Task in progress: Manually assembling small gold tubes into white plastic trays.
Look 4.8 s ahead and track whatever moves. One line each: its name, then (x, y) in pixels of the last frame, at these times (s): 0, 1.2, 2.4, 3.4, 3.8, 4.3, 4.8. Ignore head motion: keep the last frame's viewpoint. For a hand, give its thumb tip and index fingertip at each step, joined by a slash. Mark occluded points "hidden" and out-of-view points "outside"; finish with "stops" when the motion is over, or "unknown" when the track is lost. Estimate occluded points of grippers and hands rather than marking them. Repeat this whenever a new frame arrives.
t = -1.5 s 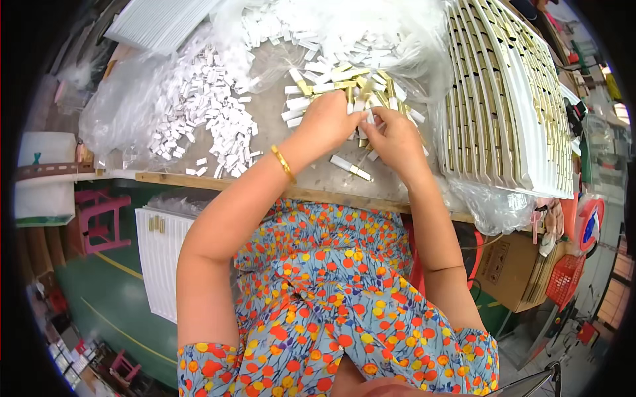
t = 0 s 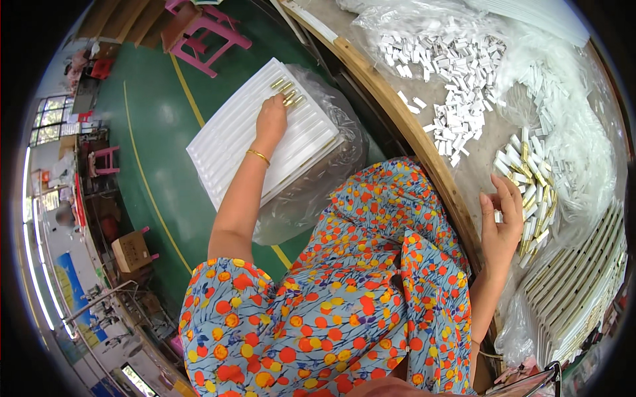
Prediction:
bunch of gold and white tubes: (288, 99) (303, 108) stops
bunch of gold and white tubes: hidden hidden (540, 229) (290, 136) (289, 148) (300, 129) (272, 82)
bunch of gold and white tubes: hidden hidden (526, 238) (348, 170) (325, 131) (318, 133) (320, 137)
left hand: (286, 108)/(283, 100) (292, 111)/(277, 100) (537, 220)/(537, 217) (294, 139)/(293, 134) (291, 153)/(292, 147) (308, 133)/(306, 123) (267, 84)/(264, 83)
right hand: (485, 197)/(495, 176) (500, 216)/(511, 199) (524, 245)/(530, 240) (372, 168)/(367, 162) (328, 147)/(329, 143) (328, 123)/(321, 113) (401, 183)/(401, 161)

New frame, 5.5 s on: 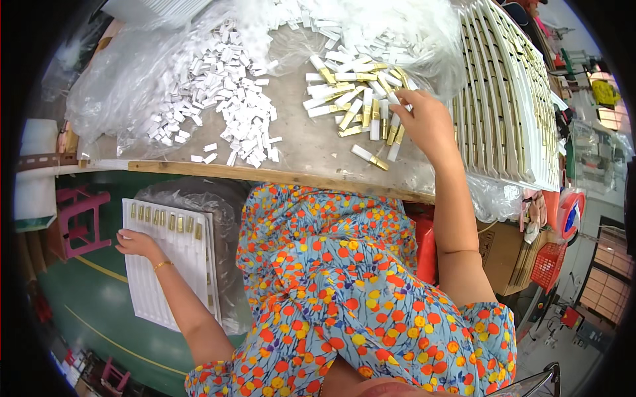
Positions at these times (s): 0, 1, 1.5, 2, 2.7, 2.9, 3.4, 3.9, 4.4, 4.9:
bunch of gold and white tubes: hidden (362, 102) (361, 112) (370, 121) (274, 163) (134, 225) (128, 218) (123, 249) (127, 244) (133, 245)
left hand: (122, 228)/(116, 234) (338, 110)/(360, 105) (343, 111)/(360, 104) (371, 117)/(371, 118) (286, 181)/(283, 159) (143, 227)/(134, 219) (131, 221)/(128, 216) (127, 253)/(123, 247) (133, 253)/(127, 243) (121, 267)/(126, 258)
right hand: (394, 107)/(396, 96) (388, 123)/(389, 108) (388, 124)/(376, 114) (391, 124)/(383, 107) (324, 149)/(297, 142) (306, 160)/(287, 154) (304, 149)/(290, 144) stops

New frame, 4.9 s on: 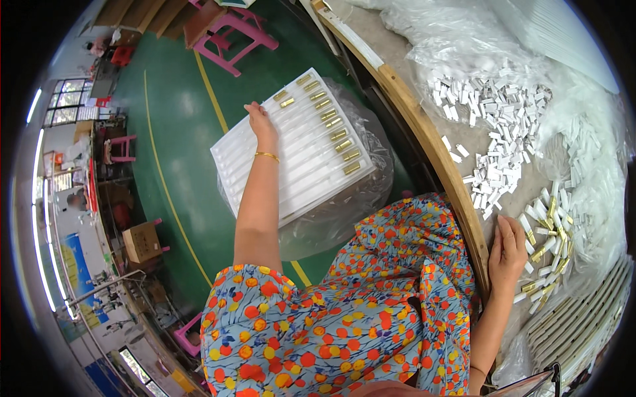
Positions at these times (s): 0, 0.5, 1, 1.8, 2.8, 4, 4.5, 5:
bunch of gold and white tubes: hidden hidden hidden hidden (529, 221) (342, 138) (277, 110) (293, 119)
left hand: (244, 105)/(254, 103) (295, 88)/(288, 80) (343, 110)/(334, 100) (321, 205)/(305, 169) (516, 220)/(528, 218) (337, 147)/(337, 129) (275, 119)/(276, 110) (274, 117)/(262, 107)
right hand: (501, 228)/(503, 217) (501, 230)/(503, 218) (503, 231)/(505, 220) (501, 239)/(504, 229) (544, 269)/(549, 263) (530, 235)/(538, 218) (535, 229)/(539, 217) (534, 230)/(539, 218)

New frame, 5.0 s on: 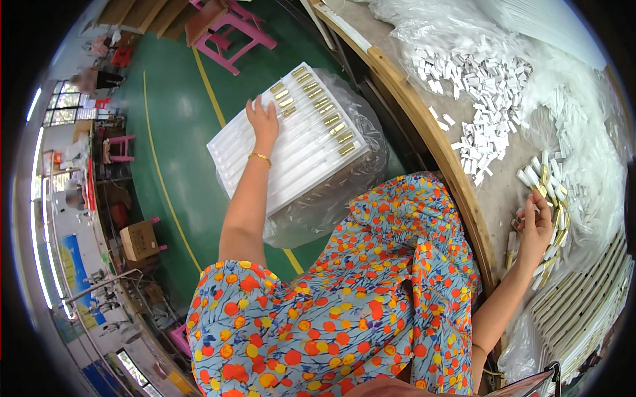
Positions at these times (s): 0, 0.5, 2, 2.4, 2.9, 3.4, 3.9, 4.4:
bunch of gold and white tubes: hidden hidden (524, 255) (529, 239) (513, 200) (288, 112) (298, 120) (299, 129)
left hand: (272, 105)/(261, 96) (267, 117)/(256, 110) (517, 241)/(527, 245) (517, 231)/(526, 229) (503, 215)/(498, 205) (283, 125)/(281, 120) (291, 138)/(289, 120) (294, 136)/(291, 128)
right hand: (529, 201)/(534, 190) (543, 224)/(550, 213) (547, 270)/(558, 258) (548, 265)/(558, 254) (532, 231)/(544, 215) (542, 222)/(545, 211) stops

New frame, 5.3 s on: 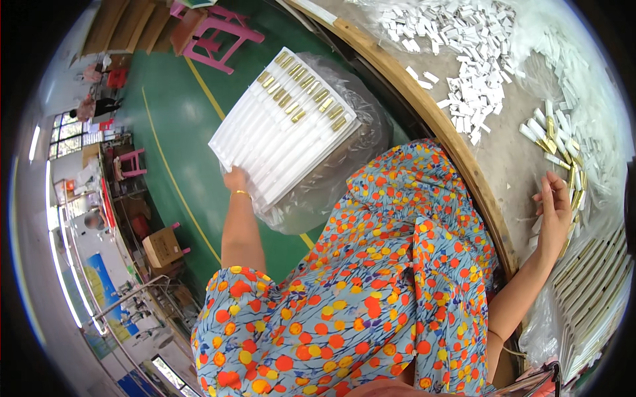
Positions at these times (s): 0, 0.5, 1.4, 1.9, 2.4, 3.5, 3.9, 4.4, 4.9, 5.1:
bunch of gold and white tubes: hidden hidden (543, 224) (542, 222) (541, 172) (538, 169) (294, 98) (312, 133) stops
left hand: (236, 160)/(234, 170) (231, 167)/(237, 172) (274, 84)/(252, 75) (534, 211)/(544, 218) (532, 178)/(536, 167) (542, 187)/(542, 182) (304, 106)/(301, 95) (307, 145)/(299, 128) (314, 154)/(311, 146) (308, 155)/(303, 146)
right hand: (546, 187)/(548, 177) (540, 185)/(541, 176) (559, 245)/(561, 241) (542, 243)/(548, 236) (543, 213)/(544, 201) (555, 181)/(554, 166) (569, 201)/(570, 187) (567, 197)/(567, 185) stops

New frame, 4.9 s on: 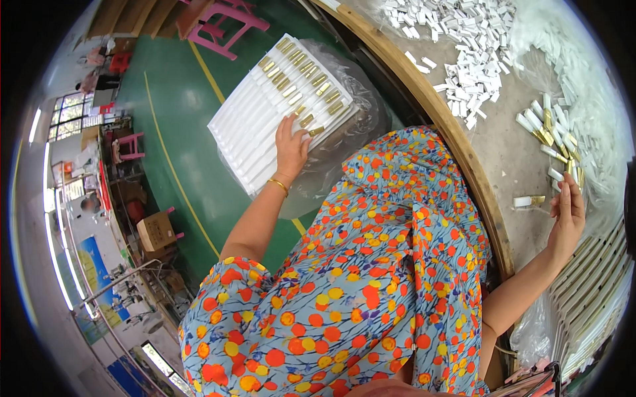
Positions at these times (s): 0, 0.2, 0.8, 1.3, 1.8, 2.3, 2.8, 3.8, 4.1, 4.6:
bunch of gold and white tubes: (535, 126) (535, 126) (535, 126) (535, 126) (535, 126) (535, 126) (535, 126) (535, 129) (534, 128) (538, 139)
left hand: (307, 139)/(305, 131) (302, 141)/(297, 132) (293, 123)/(279, 114) unknown
right hand: (566, 186)/(566, 174) (566, 185)/(566, 174) (556, 183)/(557, 172) (552, 182)/(553, 172) (549, 180)/(549, 170) (556, 202)/(559, 192) (551, 221)/(557, 212) (556, 153)/(561, 150) stops

